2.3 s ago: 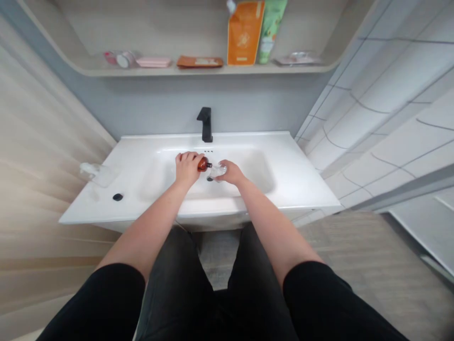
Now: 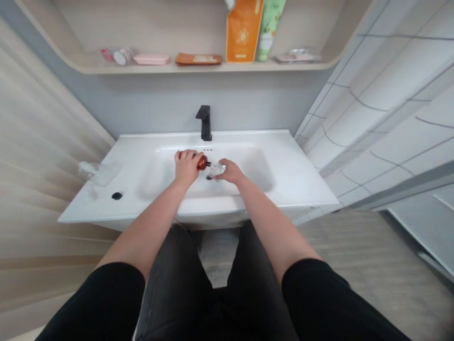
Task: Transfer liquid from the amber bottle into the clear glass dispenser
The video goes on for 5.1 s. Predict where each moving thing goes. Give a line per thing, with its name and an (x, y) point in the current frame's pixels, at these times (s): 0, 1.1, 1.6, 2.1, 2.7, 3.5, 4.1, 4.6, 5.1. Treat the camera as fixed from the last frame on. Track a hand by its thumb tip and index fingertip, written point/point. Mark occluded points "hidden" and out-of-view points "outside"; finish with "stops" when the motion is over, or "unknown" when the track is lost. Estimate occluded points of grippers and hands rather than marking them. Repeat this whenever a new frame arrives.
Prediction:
amber bottle: (199, 162) (199, 162) (199, 161) (195, 159) (194, 160) (206, 179) (239, 234) (270, 223) (253, 214)
square clear glass dispenser: (217, 170) (218, 170) (218, 167) (250, 171) (297, 178) stops
white pump head with tube: (92, 192) (92, 192) (92, 192) (92, 192) (92, 192) (92, 192) (86, 191) (81, 191) (68, 200)
left hand: (198, 165)/(205, 154) (198, 166)/(204, 155) (202, 168)/(198, 154) (202, 167)/(192, 156) (201, 168)/(191, 157) (216, 183)/(203, 167) (114, 206)/(123, 202) (92, 195)/(79, 197) (86, 210)/(76, 211)

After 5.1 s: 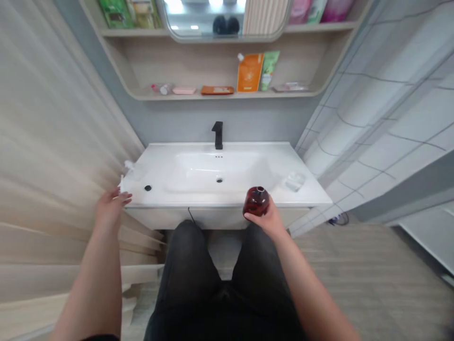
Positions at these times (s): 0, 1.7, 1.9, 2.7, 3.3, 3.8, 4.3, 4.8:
amber bottle: (256, 203) (120, 181) (125, 180) stops
square clear glass dispenser: (294, 181) (294, 181) (294, 181) (294, 180) (242, 222) (232, 242) (229, 249) (230, 255)
white pump head with tube: (121, 185) (104, 186) (110, 184) (152, 199) (205, 217) (201, 233) (222, 236) (225, 238)
left hand: (131, 193)/(124, 194) (129, 183)/(110, 186) (133, 181)/(116, 184) unknown
right hand: (244, 213)/(255, 193) (315, 188)/(332, 182) (299, 188)/(325, 178) (285, 182)/(300, 176) (234, 232)/(243, 208) (224, 256)/(231, 223) (220, 264)/(226, 231) (220, 267)/(228, 229)

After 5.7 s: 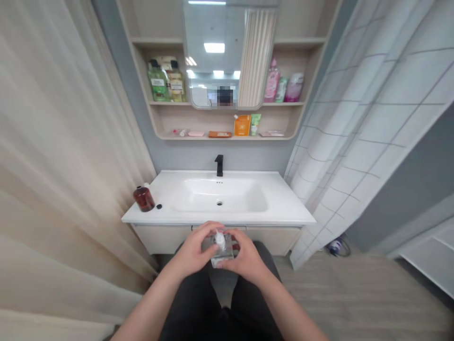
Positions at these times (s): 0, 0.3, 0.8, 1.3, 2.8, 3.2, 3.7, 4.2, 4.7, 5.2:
square clear glass dispenser: (222, 250) (222, 252) (228, 249) (230, 246) (230, 234) (249, 219) (281, 189) (275, 183) stops
white pump head with tube: (220, 240) (221, 240) (227, 237) (229, 233) (228, 223) (250, 211) (285, 185) (278, 179) stops
left hand: (218, 244)/(224, 228) (217, 244)/(223, 228) (221, 236)/(226, 226) (225, 237)/(231, 224) (230, 230)/(227, 217) (222, 218)/(222, 204) (205, 209)/(201, 209) stops
right hand: (216, 266)/(221, 235) (216, 266)/(221, 236) (221, 262)/(226, 233) (226, 260)/(229, 231) (224, 245)/(229, 222) (244, 223)/(251, 208) (274, 188)/(287, 185) (270, 182)/(281, 181) (229, 205)/(230, 206) (231, 205)/(232, 206)

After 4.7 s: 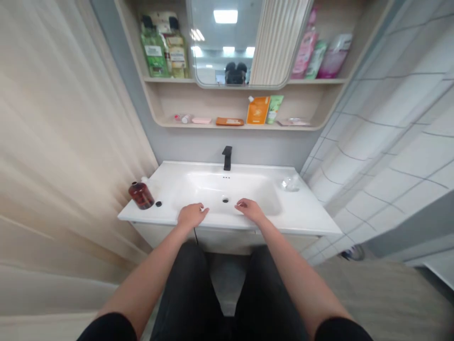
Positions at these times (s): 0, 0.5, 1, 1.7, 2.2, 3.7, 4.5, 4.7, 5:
clear dispenser with white pump: (150, 186) (150, 186) (186, 193) (236, 203) stops
right hand: (237, 206)/(238, 207) (239, 205)/(240, 206) (238, 206)/(240, 206) (235, 213)/(239, 204) stops

